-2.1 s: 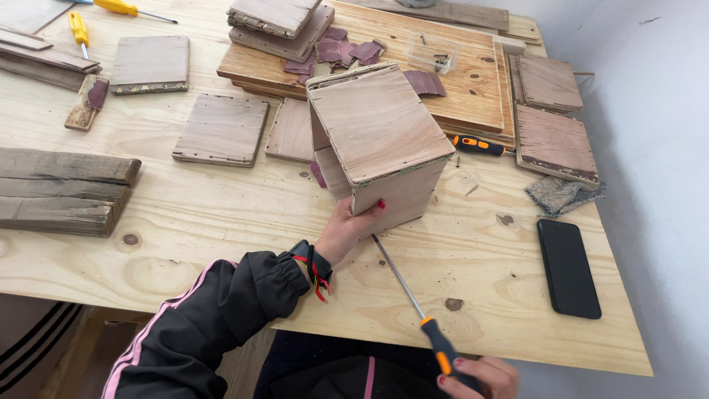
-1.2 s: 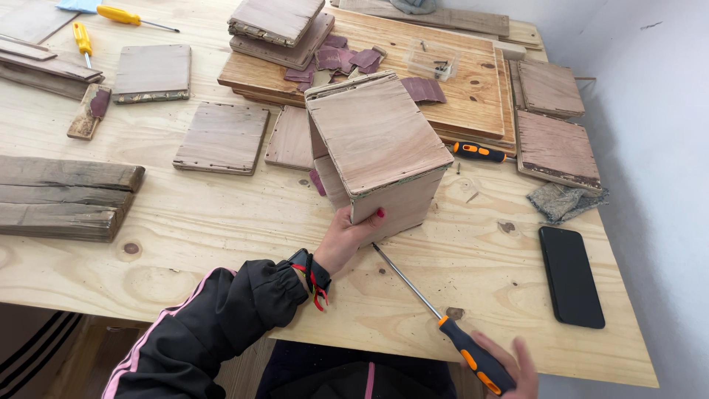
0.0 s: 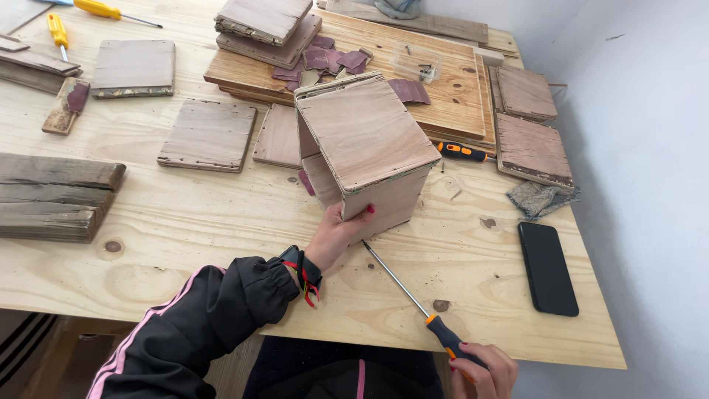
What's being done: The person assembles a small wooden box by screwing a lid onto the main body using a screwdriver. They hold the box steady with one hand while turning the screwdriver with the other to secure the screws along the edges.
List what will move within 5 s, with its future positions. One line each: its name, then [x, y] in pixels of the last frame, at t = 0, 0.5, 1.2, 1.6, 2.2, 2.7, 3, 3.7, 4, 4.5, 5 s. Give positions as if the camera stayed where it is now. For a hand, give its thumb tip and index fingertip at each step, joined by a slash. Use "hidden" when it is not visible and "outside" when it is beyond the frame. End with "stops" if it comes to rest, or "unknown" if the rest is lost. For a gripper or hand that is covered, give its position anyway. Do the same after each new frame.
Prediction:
long screwdriver with black and orange handle: [431, 319] [428, 320] [436, 314] [432, 318] [436, 314] [444, 305] [437, 318] [434, 320] [432, 323] [431, 318] [435, 316]
right hand: [456, 361]/[456, 362] [474, 358]/[467, 343] [494, 347]/[488, 320] [457, 366]/[470, 377] [472, 362]/[486, 352] [512, 351]/[507, 319] [474, 362]/[487, 363] [504, 363]/[495, 342] [472, 374]/[472, 367] [470, 355]/[467, 339] [482, 363]/[477, 342]

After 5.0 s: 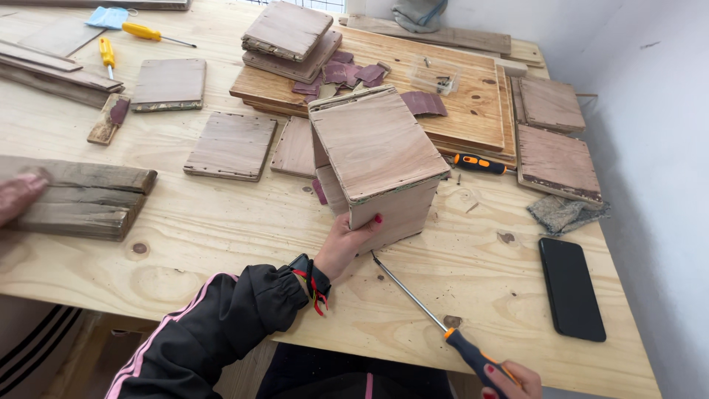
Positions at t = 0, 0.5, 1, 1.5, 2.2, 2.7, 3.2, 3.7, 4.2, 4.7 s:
long screwdriver with black and orange handle: [450, 332] [432, 330] [541, 338] [376, 276] [375, 275] [380, 268] [377, 279] [383, 281] [379, 290] [399, 280]
house-shaped wooden box: [376, 168] [377, 165] [378, 168] [371, 172] [372, 173] [376, 174] [376, 175] [383, 181] stops
right hand: [499, 385]/[494, 362] [464, 375]/[466, 379] [507, 370]/[515, 349] [367, 270]/[383, 271] [383, 271]/[381, 260] [376, 268]/[384, 259] [381, 268]/[383, 266] [381, 274]/[389, 270] [380, 282]/[379, 272] [397, 266]/[398, 270]

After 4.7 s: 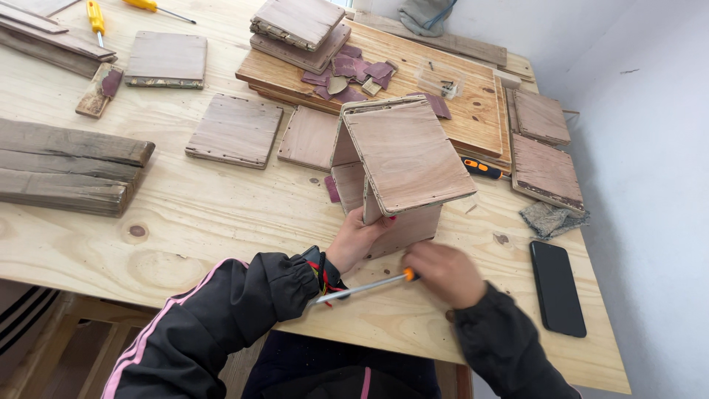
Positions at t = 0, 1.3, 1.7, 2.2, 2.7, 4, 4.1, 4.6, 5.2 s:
long screwdriver with black and orange handle: [409, 274] [429, 350] [426, 349] [426, 352] [425, 351] [434, 345] [441, 341] [446, 334] [450, 325]
right hand: [407, 261]/[407, 264] [440, 366]/[422, 330] [438, 365]/[419, 329] [439, 368]/[418, 332] [439, 367]/[417, 331] [439, 365]/[434, 320] [443, 369]/[447, 314] [502, 390]/[523, 376] outside/[540, 388]

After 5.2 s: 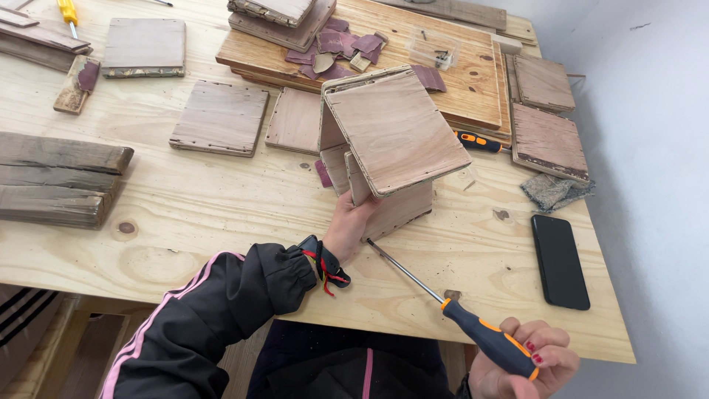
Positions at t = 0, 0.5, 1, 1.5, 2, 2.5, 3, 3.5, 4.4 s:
long screwdriver with black and orange handle: [446, 304] [420, 306] [443, 304] [406, 287] [457, 325] [451, 321] [446, 321] [449, 312] [458, 303]
small dark screw: [368, 239] [367, 242] [366, 244] [368, 252] [384, 250] [377, 245] stops
left hand: [381, 195]/[385, 187] [378, 195]/[383, 186] [383, 198]/[386, 188] [392, 197]/[395, 194] [397, 200]/[402, 196] [395, 199]/[399, 195] [396, 199]/[399, 195] [390, 195]/[394, 187] [391, 195]/[393, 184]
right hand: [525, 392]/[539, 363] [499, 350]/[508, 347] [558, 360]/[525, 342] [402, 316]/[413, 290] [489, 359]/[479, 339] [479, 352]/[471, 335] [464, 350]/[478, 343] outside/[555, 340] [527, 338]/[531, 313]

